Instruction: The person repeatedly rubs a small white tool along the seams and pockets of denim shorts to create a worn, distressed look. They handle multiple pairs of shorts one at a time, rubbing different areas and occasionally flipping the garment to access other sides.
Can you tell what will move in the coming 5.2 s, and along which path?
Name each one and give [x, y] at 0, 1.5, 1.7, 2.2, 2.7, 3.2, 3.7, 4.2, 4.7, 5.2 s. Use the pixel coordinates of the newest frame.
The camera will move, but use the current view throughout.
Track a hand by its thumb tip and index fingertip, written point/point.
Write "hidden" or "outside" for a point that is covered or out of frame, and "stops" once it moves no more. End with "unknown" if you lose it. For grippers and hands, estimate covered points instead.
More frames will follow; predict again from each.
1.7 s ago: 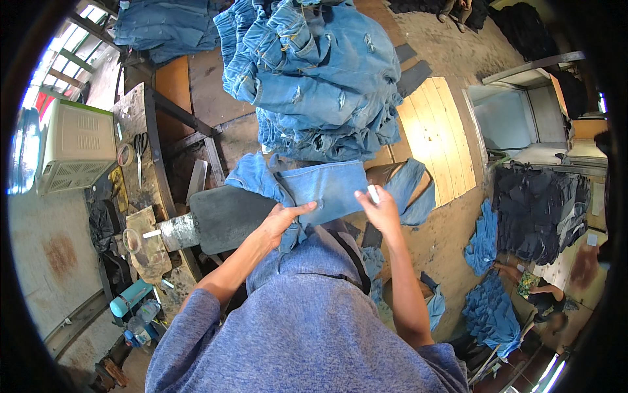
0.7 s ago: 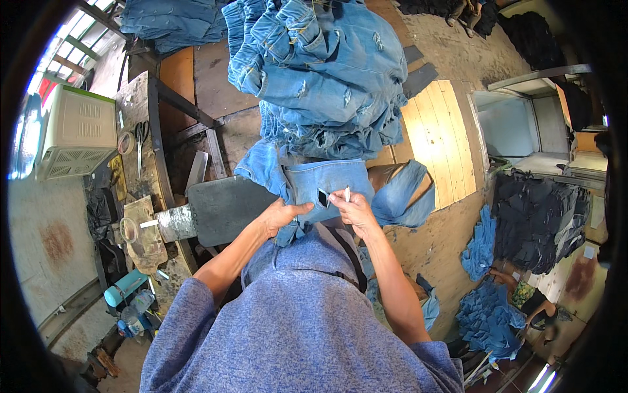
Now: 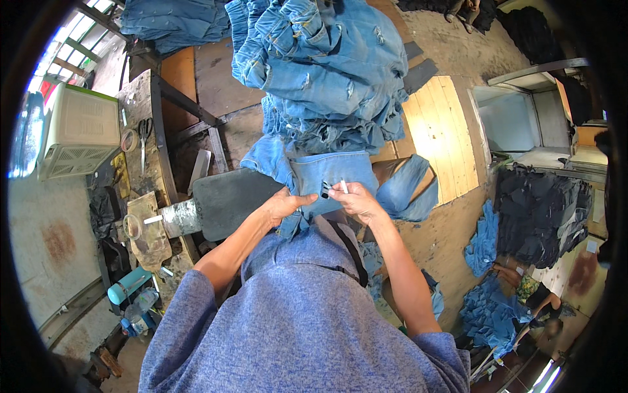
small white tool: [343, 187] [340, 195] [336, 193] [351, 186] [357, 178] [411, 178] [521, 236] [452, 183] [399, 202] [471, 204]
ripped blue denim pants: [316, 181] [316, 180] [318, 180] [319, 181] [309, 183] [325, 185] [454, 159] [385, 22] [342, 26] [342, 26]
plain blue denim pants: [404, 187] [404, 187] [404, 187] [404, 187] [404, 187] [404, 187] [404, 187] [404, 187] [402, 181] [440, 182]
left hand: [319, 196]/[300, 192] [307, 208]/[312, 200] [308, 207]/[315, 199] [309, 206]/[316, 201] [298, 205]/[303, 196] [258, 177]/[267, 179] [468, 107]/[463, 111] outside [273, 7]/outside [413, 177]/[398, 171]
right hand: [327, 190]/[328, 193] [339, 195]/[345, 193] [336, 193]/[343, 192] [342, 190]/[349, 190] [355, 181]/[361, 183] [403, 174]/[404, 176] [522, 219]/[519, 212] [443, 176]/[439, 182] [395, 204]/[401, 204] [463, 195]/[464, 202]

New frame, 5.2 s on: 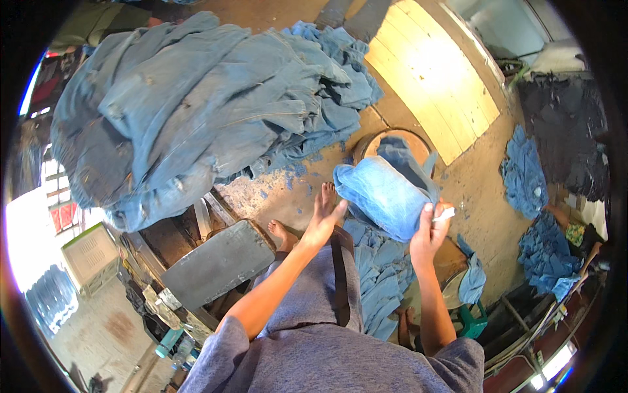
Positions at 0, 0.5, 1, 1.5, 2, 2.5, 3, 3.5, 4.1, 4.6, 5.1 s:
small white tool: [446, 214] [469, 194] [348, 188] [259, 295] [323, 227] [309, 236] [280, 254] [208, 295] [255, 268] [226, 252] [238, 270]
plain blue denim pants: [385, 195] [386, 180] [309, 165] [246, 250] [230, 256] [261, 232] [212, 264] [210, 261] [216, 267] [225, 261] [225, 261]
left hand: [343, 201]/[332, 190] [373, 200]/[360, 192] [300, 155]/[320, 161] [209, 238]/[228, 233] [172, 268]/[182, 265] [291, 263]/[280, 231] [312, 250]/[299, 224] [280, 259]/[266, 232] [220, 257]/[197, 226] [225, 229]/[221, 227] [227, 227]/[221, 226]
right hand: [429, 205]/[433, 214] [449, 184]/[454, 178] [325, 197]/[341, 181] [249, 301]/[256, 293] [330, 208]/[313, 207] [405, 159]/[394, 150] [206, 282]/[192, 275] [197, 257]/[208, 270] [252, 269]/[253, 253] [228, 253]/[222, 246] [236, 264]/[231, 259]

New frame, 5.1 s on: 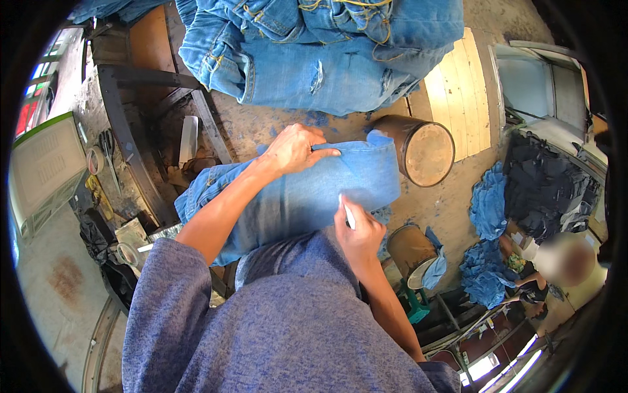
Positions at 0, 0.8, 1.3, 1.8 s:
small white tool: [347, 212] [341, 193] stops
right hand: [341, 204]/[341, 197] [336, 186]/[335, 177] stops

